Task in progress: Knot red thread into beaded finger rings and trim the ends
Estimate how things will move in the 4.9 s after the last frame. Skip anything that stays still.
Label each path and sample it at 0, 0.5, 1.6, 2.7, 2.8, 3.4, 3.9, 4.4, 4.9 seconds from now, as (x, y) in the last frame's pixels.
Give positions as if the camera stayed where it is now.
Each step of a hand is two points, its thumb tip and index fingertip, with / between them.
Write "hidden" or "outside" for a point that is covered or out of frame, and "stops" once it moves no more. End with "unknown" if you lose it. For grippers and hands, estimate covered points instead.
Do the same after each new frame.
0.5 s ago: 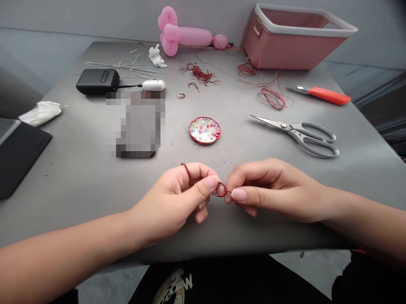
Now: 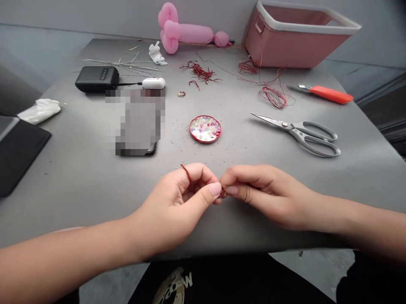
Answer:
red thread beaded ring with loose ends: (223, 192) (223, 190) (228, 185) (231, 196) (231, 197) (233, 205) (229, 192) (226, 193) (232, 198)
left hand: (223, 185)/(220, 198) (225, 186)/(217, 200) (237, 199)/(220, 187) (236, 199)/(238, 208) (236, 200)/(235, 206) (234, 208)/(232, 221) (226, 197)/(225, 205) (216, 194)/(220, 205) (222, 205)/(226, 212)
right hand: (224, 189)/(222, 203) (246, 185)/(232, 198) (234, 197)/(236, 191) (260, 219)/(243, 224) (260, 214)/(243, 218) (236, 197)/(235, 205) (227, 181)/(235, 198) (223, 194)/(233, 196) (238, 197)/(245, 204)

